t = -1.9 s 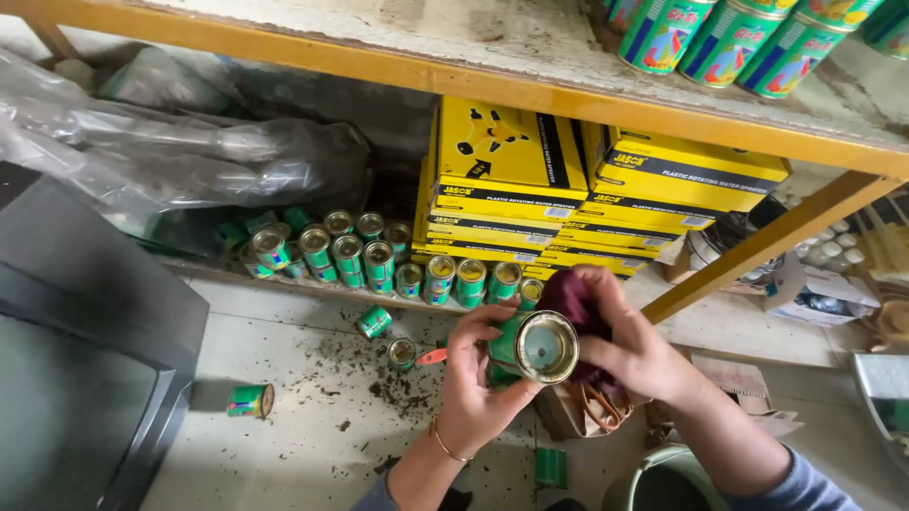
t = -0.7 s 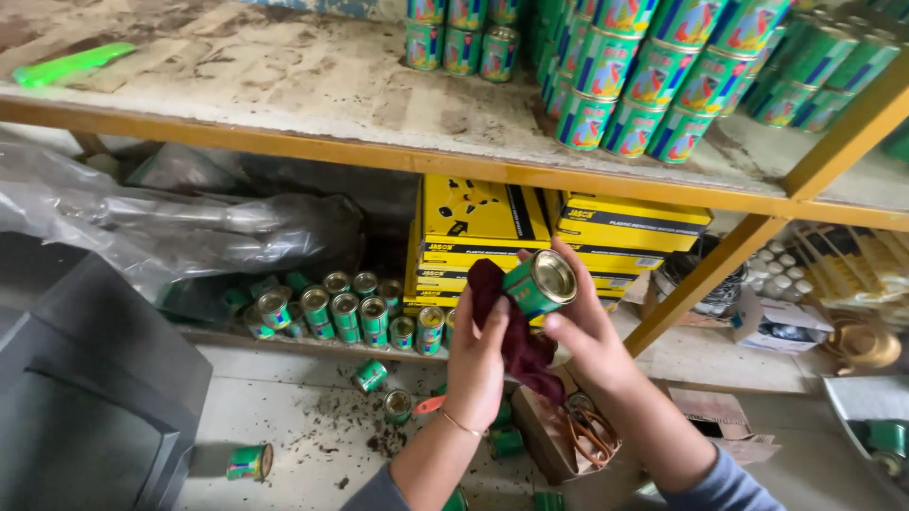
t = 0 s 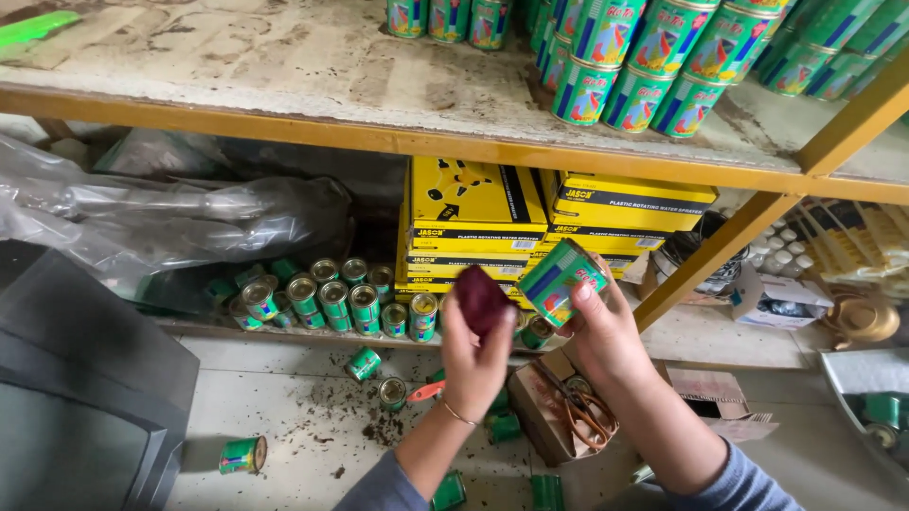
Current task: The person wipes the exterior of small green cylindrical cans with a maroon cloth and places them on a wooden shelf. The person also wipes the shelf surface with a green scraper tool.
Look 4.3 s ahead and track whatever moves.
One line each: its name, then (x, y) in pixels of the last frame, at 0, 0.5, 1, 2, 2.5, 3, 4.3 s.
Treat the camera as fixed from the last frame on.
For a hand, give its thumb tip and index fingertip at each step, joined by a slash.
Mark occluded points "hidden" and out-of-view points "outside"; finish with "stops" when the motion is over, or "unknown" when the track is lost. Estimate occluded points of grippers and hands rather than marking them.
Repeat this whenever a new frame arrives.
maroon cloth: (481, 301) (528, 339) (534, 359) (559, 121) (566, 109) (570, 111) (557, 144)
small green can: (562, 282) (556, 287) (557, 281) outside outside outside hidden
left hand: (513, 310)/(490, 283) (499, 304)/(494, 273) (517, 298)/(548, 291) (551, 115)/(561, 104) (559, 136)/(567, 99) (558, 141)/(569, 102) (527, 171)/(557, 132)
right hand: (579, 281)/(576, 253) (559, 295)/(573, 251) (541, 307)/(582, 262) outside outside outside (604, 203)/(626, 159)

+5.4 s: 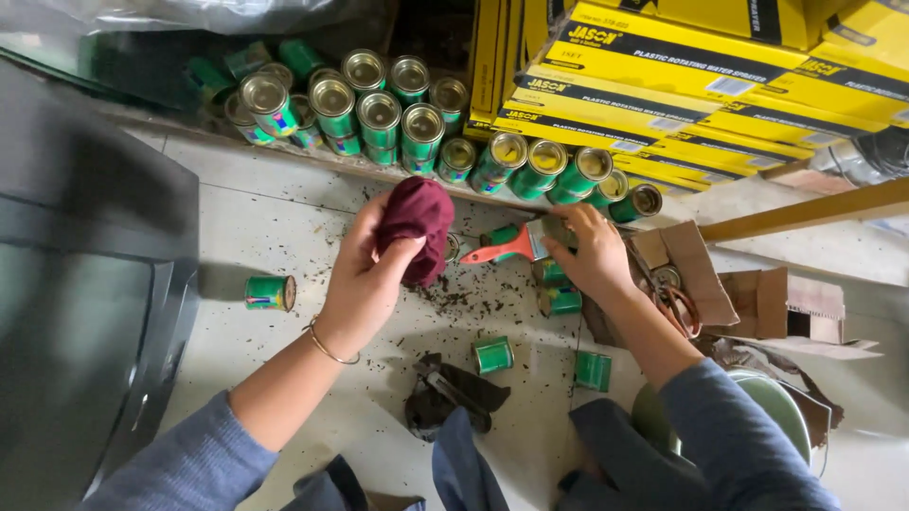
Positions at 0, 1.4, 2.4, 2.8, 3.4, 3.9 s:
maroon cloth: (416, 227) (502, 248) (533, 268) (498, 277) (520, 282) (585, 253)
small green can: (560, 234) (580, 243) (614, 288) (586, 225) (585, 224) (596, 204)
left hand: (418, 230)/(418, 191) (524, 306)/(545, 263) (535, 260)/(560, 192) (546, 246)/(538, 247) (563, 298)/(529, 247) (591, 303)/(593, 239)
right hand: (546, 246)/(553, 219) (523, 287)/(691, 141) (575, 337)/(809, 242) (582, 276)/(661, 142) (590, 282)/(607, 146) (625, 241)/(557, 188)

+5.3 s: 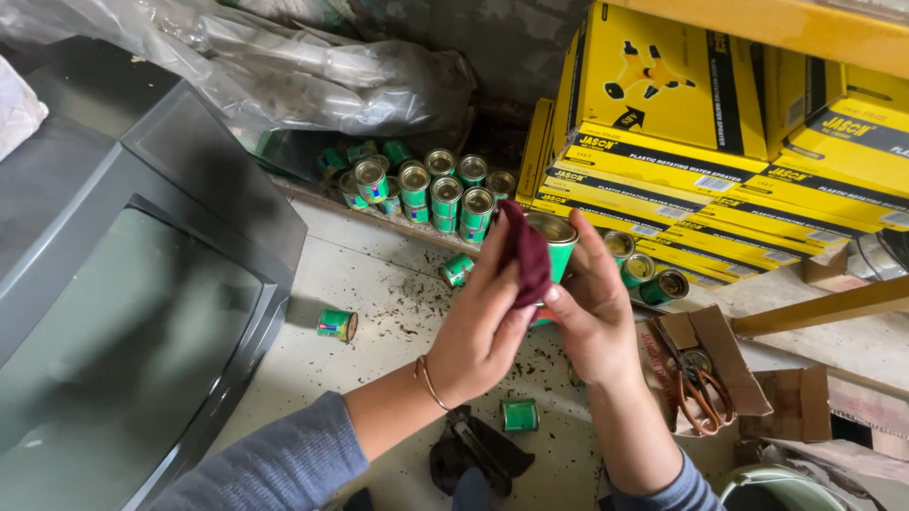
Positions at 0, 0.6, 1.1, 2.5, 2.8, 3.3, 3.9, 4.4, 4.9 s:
maroon cloth: (525, 255) (505, 258) (499, 257) (535, 289) (548, 310) (558, 277) (551, 290) (541, 315) (525, 317)
small green can: (550, 255) (545, 262) (540, 257) (577, 289) (560, 285) (601, 276) (607, 266) (596, 273) (577, 289)
left hand: (530, 298)/(548, 244) (511, 286)/(519, 218) (502, 287)/(505, 219) (545, 326)/(538, 277) (559, 327)/(548, 309) (561, 294)/(573, 254) (561, 332)/(568, 320) (528, 283)/(546, 253) (522, 275)/(531, 248)
right hand: (546, 293)/(580, 216) (533, 294)/(583, 210) (531, 299)/(579, 213) (543, 328)/(581, 253) (539, 313)/(592, 239) (586, 319)/(619, 215) (661, 267)/(635, 252) (585, 316)/(638, 266) (569, 332)/(629, 216)

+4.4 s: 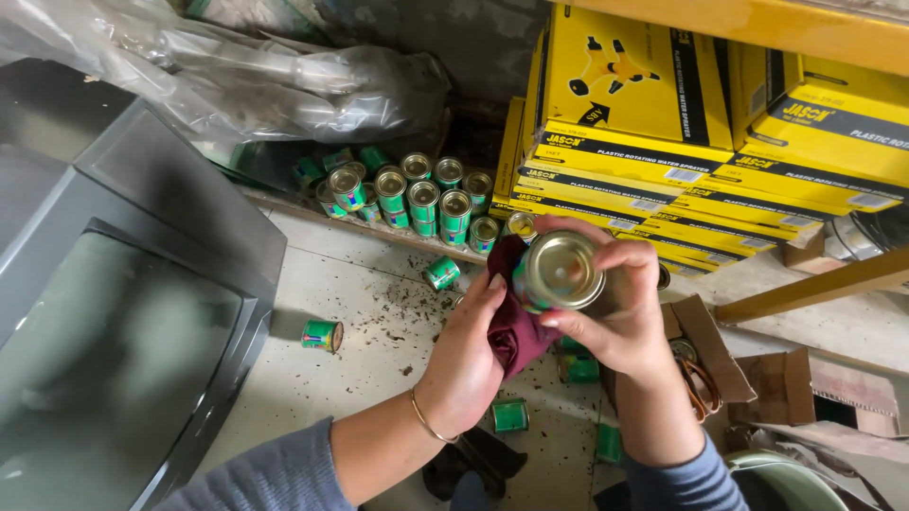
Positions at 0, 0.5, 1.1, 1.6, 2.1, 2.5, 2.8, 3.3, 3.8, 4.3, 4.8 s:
maroon cloth: (516, 315) (499, 318) (577, 368) (627, 381) (705, 365) (726, 366) (702, 386) (768, 373) (817, 349) (834, 343) (839, 332)
small green can: (558, 273) (540, 289) (578, 285) (641, 298) (838, 300) (895, 330) outside outside outside outside outside
left hand: (500, 284)/(518, 252) (492, 276)/(503, 248) (581, 349)/(552, 259) (582, 278)/(644, 275) (711, 337)/(715, 303) (739, 338)/(723, 297) (708, 342)/(718, 319) (772, 357)/(762, 322) (842, 336)/(822, 298) (878, 334)/(846, 291) (860, 321)/(826, 269)
right hand: (550, 316)/(597, 264) (538, 333)/(585, 213) (643, 263)/(575, 213) (740, 330)/(667, 239) (813, 353)/(822, 255) (872, 380)/(874, 282) (897, 422)/(904, 313) outside outside outside outside

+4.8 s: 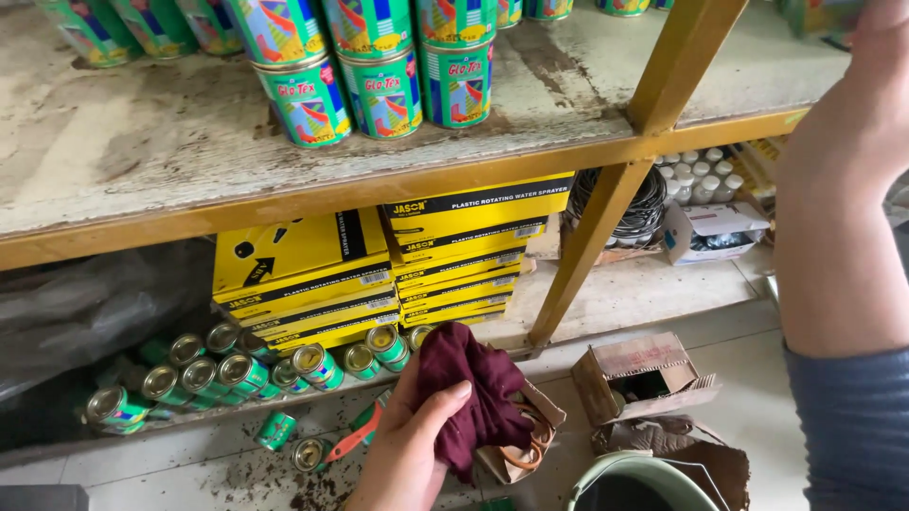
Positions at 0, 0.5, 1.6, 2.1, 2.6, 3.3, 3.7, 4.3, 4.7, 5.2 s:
maroon cloth: (472, 390) (444, 397) (363, 395) (219, 426) (306, 427) (573, 365) (742, 286) (778, 273) (778, 325) hidden
small green can: (831, 17) (832, 50) (474, 186) (230, 314) (251, 335) outside outside outside outside hidden
left hand: (464, 383)/(460, 332) (434, 395)/(431, 335) (346, 394)/(356, 321) (186, 433)/(225, 320) (308, 473)/(288, 433) (563, 349)/(547, 290) (729, 278)/(759, 247) (800, 303)/(747, 215) (857, 351)/(755, 294) unknown
right hand: outside/(884, 57) (838, 112)/outside (515, 250)/(533, 115) (228, 385)/(281, 241) (241, 369)/(272, 268) outside outside outside outside unknown

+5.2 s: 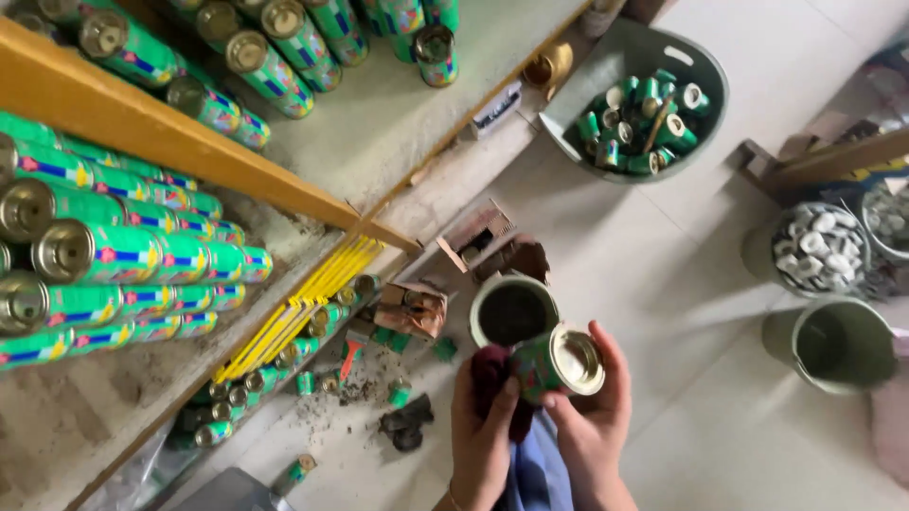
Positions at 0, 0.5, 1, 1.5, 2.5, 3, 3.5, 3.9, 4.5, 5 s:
maroon cloth: (497, 386) (534, 378) (595, 352) (580, 339) (589, 378) (571, 390) (580, 379) (592, 378) (592, 396) (510, 490)
small green can: (557, 365) (587, 375) (672, 304) (663, 289) (636, 328) (613, 341) (635, 315) (649, 314) (639, 331) (477, 431)
left hand: (509, 382)/(503, 356) (532, 385)/(522, 338) (605, 336)/(582, 315) (602, 329)/(569, 307) (580, 348)/(564, 316) (565, 365)/(542, 337) (570, 361)/(552, 338) (575, 353)/(571, 331) (572, 359)/(561, 327) (459, 456)/(459, 387)
right hand: (550, 397)/(598, 331) (588, 420)/(636, 314) (673, 352)/(722, 244) (660, 335)/(714, 218) (643, 380)/(707, 248) (633, 390)/(683, 252) (680, 348)/(674, 207) (701, 337)/(673, 208) (691, 353)/(652, 222) (504, 473)/(491, 316)

